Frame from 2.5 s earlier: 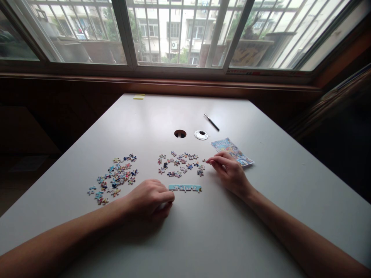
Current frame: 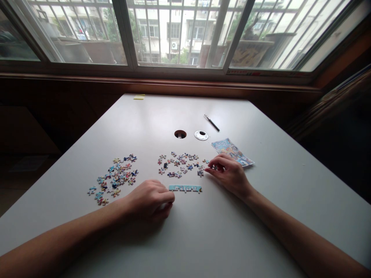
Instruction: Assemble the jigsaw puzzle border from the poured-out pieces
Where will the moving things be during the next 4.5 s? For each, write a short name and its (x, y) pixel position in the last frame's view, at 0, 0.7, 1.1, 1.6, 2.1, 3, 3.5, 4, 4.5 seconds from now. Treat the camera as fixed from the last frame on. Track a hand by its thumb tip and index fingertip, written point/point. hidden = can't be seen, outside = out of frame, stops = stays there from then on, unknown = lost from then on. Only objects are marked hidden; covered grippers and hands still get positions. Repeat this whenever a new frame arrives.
right hand: (207, 168)/(209, 168) (211, 164)/(206, 161) (213, 162)/(208, 162) (211, 164)/(206, 163) (210, 164)/(207, 163) (210, 165)/(207, 165) (210, 165)/(208, 166) (209, 165)/(217, 167) (210, 166)/(211, 164)

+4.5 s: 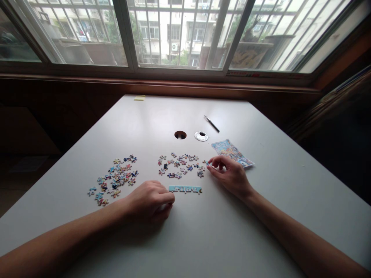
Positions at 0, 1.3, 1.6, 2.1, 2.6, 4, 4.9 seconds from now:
left hand: (167, 205)/(165, 208) (167, 205)/(165, 208) (168, 205)/(166, 208) (168, 205)/(166, 208) (168, 205)/(166, 208) (153, 169)/(160, 168) (154, 171)/(159, 170)
right hand: (210, 166)/(211, 165) (209, 168)/(211, 169) (210, 166)/(207, 166) (206, 170)/(202, 167) (213, 164)/(210, 162) stops

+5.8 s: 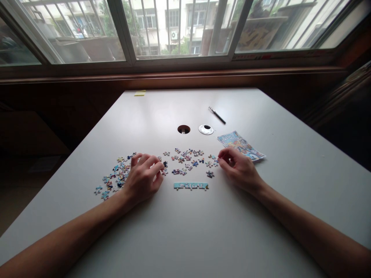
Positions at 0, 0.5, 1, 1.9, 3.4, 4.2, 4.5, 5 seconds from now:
left hand: (159, 171)/(163, 171) (169, 194)/(179, 193) (169, 192)/(178, 193) (151, 172)/(157, 174) (155, 172)/(159, 178) (155, 174)/(161, 179) stops
right hand: (220, 159)/(219, 159) (207, 190)/(200, 191) (205, 190)/(198, 190) (213, 169)/(209, 170) (213, 170)/(209, 170) (213, 170)/(209, 170) (225, 158)/(222, 159) (231, 152)/(228, 154)

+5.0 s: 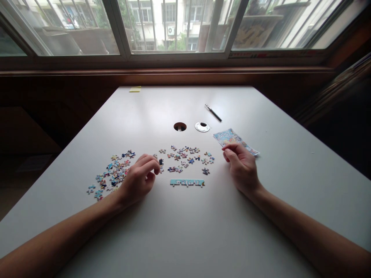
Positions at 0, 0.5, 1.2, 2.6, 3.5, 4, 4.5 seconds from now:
light blue puzzle piece: (211, 159) (211, 159) (211, 159) (211, 159) (211, 159) (211, 158) (186, 214)
left hand: (148, 173)/(156, 176) (148, 168)/(152, 170) (144, 164)/(144, 164) (146, 167)/(150, 166) (145, 169)/(150, 166) (145, 170)/(151, 167) (186, 216)/(192, 206)
right hand: (226, 149)/(224, 150) (226, 149)/(223, 150) (226, 149)/(223, 150) (226, 149)/(223, 151) (221, 160)/(217, 154) (213, 159)/(213, 158) (189, 209)/(192, 209)

